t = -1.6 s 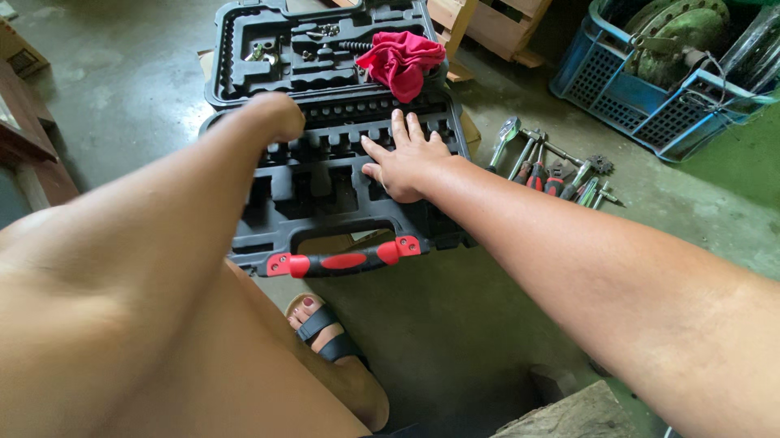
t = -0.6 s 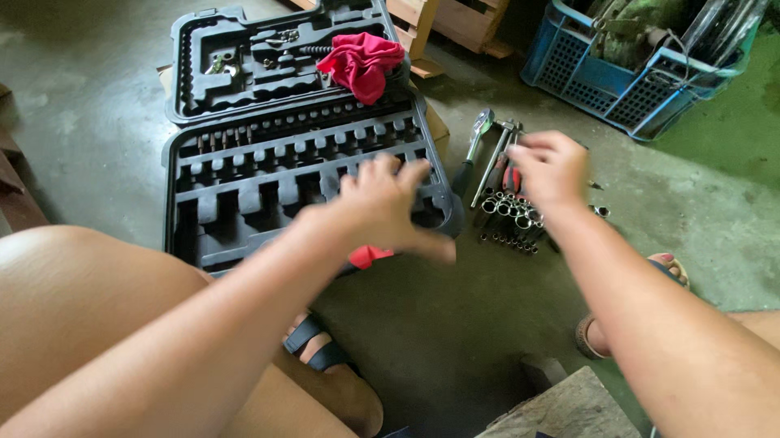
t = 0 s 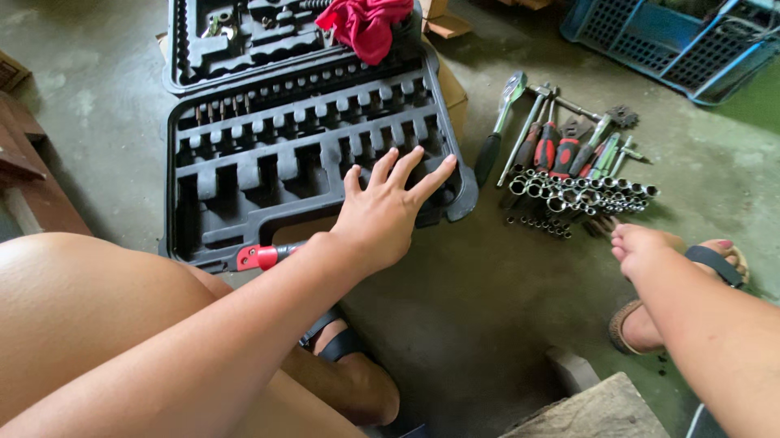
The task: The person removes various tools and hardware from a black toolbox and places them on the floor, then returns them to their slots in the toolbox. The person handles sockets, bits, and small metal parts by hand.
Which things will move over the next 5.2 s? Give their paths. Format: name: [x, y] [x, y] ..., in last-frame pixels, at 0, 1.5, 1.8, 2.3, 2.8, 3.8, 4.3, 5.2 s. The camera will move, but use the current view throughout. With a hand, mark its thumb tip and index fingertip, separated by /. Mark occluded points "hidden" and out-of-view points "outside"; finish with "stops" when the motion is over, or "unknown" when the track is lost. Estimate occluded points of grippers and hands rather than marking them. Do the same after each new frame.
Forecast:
small dark socket bit: [247, 103] [247, 103] hidden hidden hidden [350, 100] [599, 133] [614, 227]
left hand: [394, 225]/[451, 160] [397, 152]/[389, 142] [258, 108]/[262, 101] [223, 107]/[210, 102] [239, 94]/[221, 93] [348, 91]/[339, 125] [488, 254]/[461, 253] [488, 303]/[473, 297]
right hand: [616, 226]/[617, 225] [568, 90]/[567, 85] [404, 87]/[404, 73] [300, 140]/[305, 95] unknown

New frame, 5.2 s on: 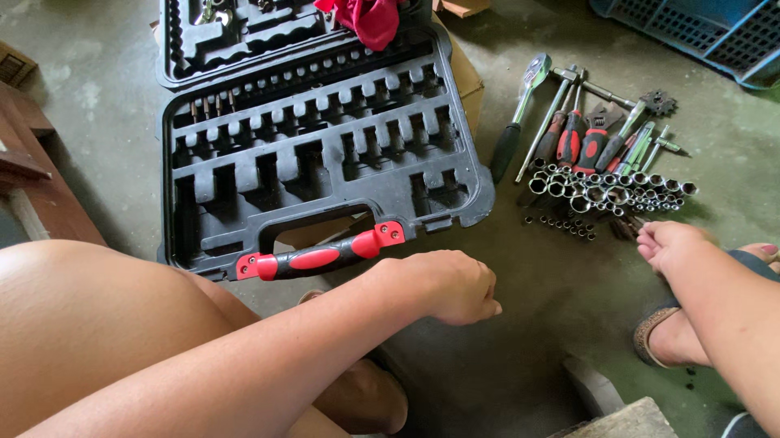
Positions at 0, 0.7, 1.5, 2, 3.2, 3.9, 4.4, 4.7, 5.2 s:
left hand: [494, 314]/[479, 304] [495, 313]/[478, 301] [262, 106]/[254, 118] [245, 130]/[240, 138] [212, 114]/[189, 107] [188, 97]/[179, 93] [209, 92]/[179, 92] [201, 110]/[184, 103] [240, 93]/[220, 111]
right hand: [642, 224]/[640, 222] [667, 171]/[662, 169] [387, 121]/[387, 94] [307, 161]/[309, 106] [304, 182]/[307, 123] unknown

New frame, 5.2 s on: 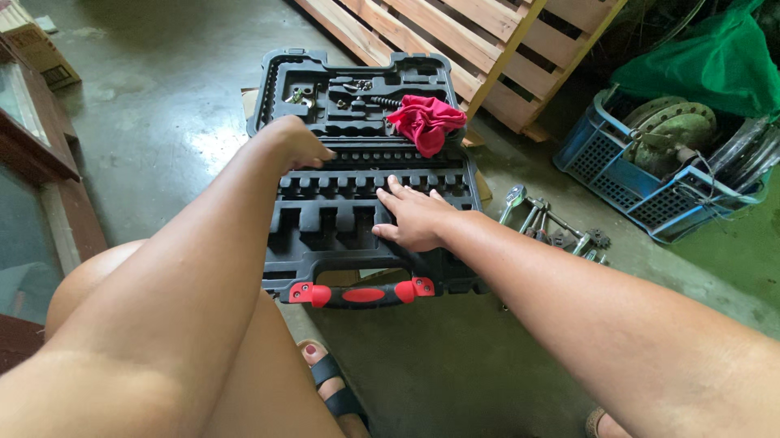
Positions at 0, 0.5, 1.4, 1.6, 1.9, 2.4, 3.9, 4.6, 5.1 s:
small dark socket bit: hidden [445, 198] [589, 326] [575, 332] [576, 339] hidden hidden hidden hidden
left hand: [332, 161]/[308, 168] [442, 199]/[421, 212] [543, 322]/[525, 315] [564, 314]/[556, 309] [564, 318]/[557, 316] [562, 328]/[554, 324] [289, 161]/[270, 155] [298, 156]/[277, 159] [285, 156]/[282, 153]
right hand: [378, 231]/[382, 190] [450, 209]/[449, 198] [586, 334]/[586, 333] [578, 339]/[577, 337] [578, 341]/[578, 338] [588, 339]/[585, 339] [416, 198]/[418, 183] unknown

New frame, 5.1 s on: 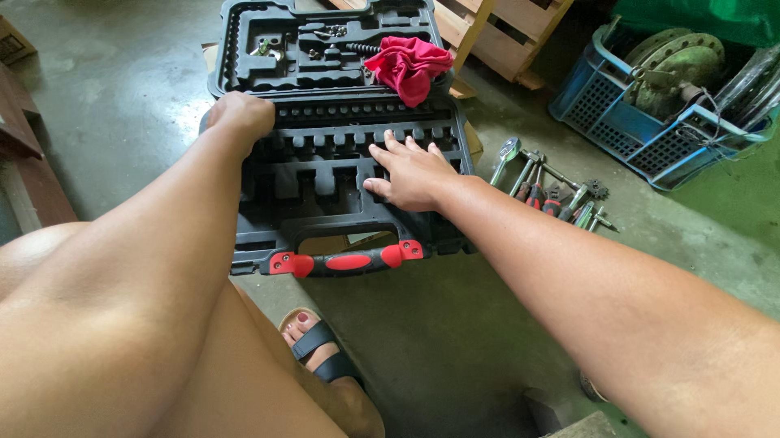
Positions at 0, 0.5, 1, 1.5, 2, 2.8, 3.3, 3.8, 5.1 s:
small dark socket bit: hidden hidden hidden hidden hidden [570, 171] [601, 275] [583, 286] hidden
left hand: [257, 122]/[255, 119] [257, 122]/[247, 120] [266, 111]/[237, 107] [255, 137]/[254, 142] [354, 154]/[337, 165] [504, 194]/[485, 198] [549, 371]/[533, 359] [528, 342]/[511, 331] [381, 122]/[369, 121]
right hand: [366, 185]/[371, 145] [370, 188]/[373, 147] [370, 187]/[374, 146] [370, 188]/[373, 146] [367, 188]/[372, 145] [570, 177]/[576, 175] [594, 281]/[595, 283] [582, 293]/[582, 292] [491, 141]/[488, 138]

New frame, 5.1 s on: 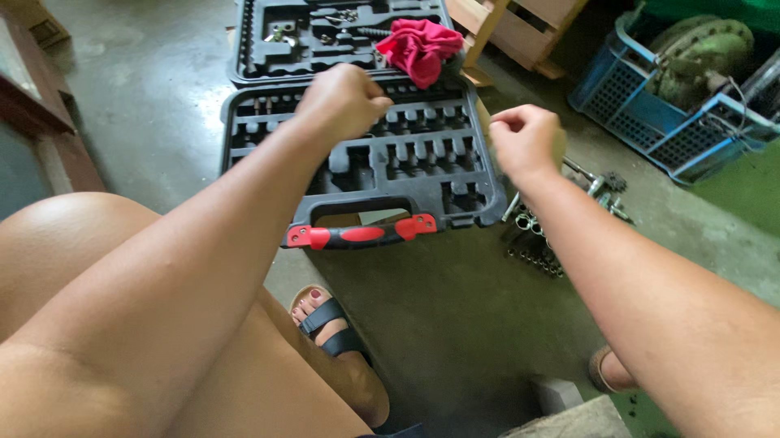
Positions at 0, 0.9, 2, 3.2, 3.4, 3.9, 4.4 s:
small dark socket bit: [268, 106] hidden hidden [618, 220] [612, 262] [610, 275] [599, 280]
left hand: [388, 105]/[378, 105] [274, 109]/[255, 109] [274, 127]/[271, 129] [489, 167]/[469, 178] [530, 205]/[513, 202] [578, 280]/[560, 271] [541, 325]/[526, 319]
right hand: [497, 124]/[495, 121] [350, 163]/[364, 115] [351, 176]/[361, 124] [608, 232]/[617, 230] [614, 270]/[613, 274] [608, 283]/[609, 285] [603, 288]/[605, 283]

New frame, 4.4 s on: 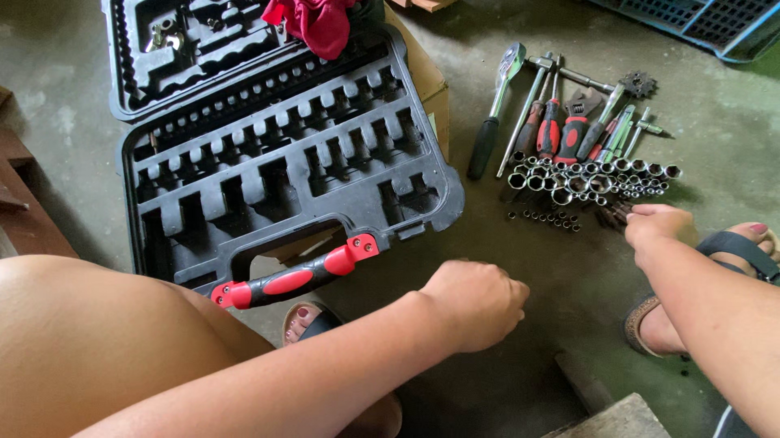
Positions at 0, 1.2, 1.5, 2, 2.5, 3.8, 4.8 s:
small dark socket bit: [154, 141] hidden hidden hidden hidden [336, 102] [616, 204]
left hand: [519, 320]/[504, 310] [248, 118]/[232, 137] [176, 124]/[160, 155] [150, 131]/[139, 132] [163, 119]/[153, 132] [327, 115]/[329, 156] [542, 288]/[527, 293]
right hand: [633, 219]/[636, 212] [355, 115]/[364, 106] [296, 143]/[300, 121] [239, 192]/[242, 120] [248, 193]/[248, 127] [353, 108]/[351, 92] [621, 210]/[622, 205]

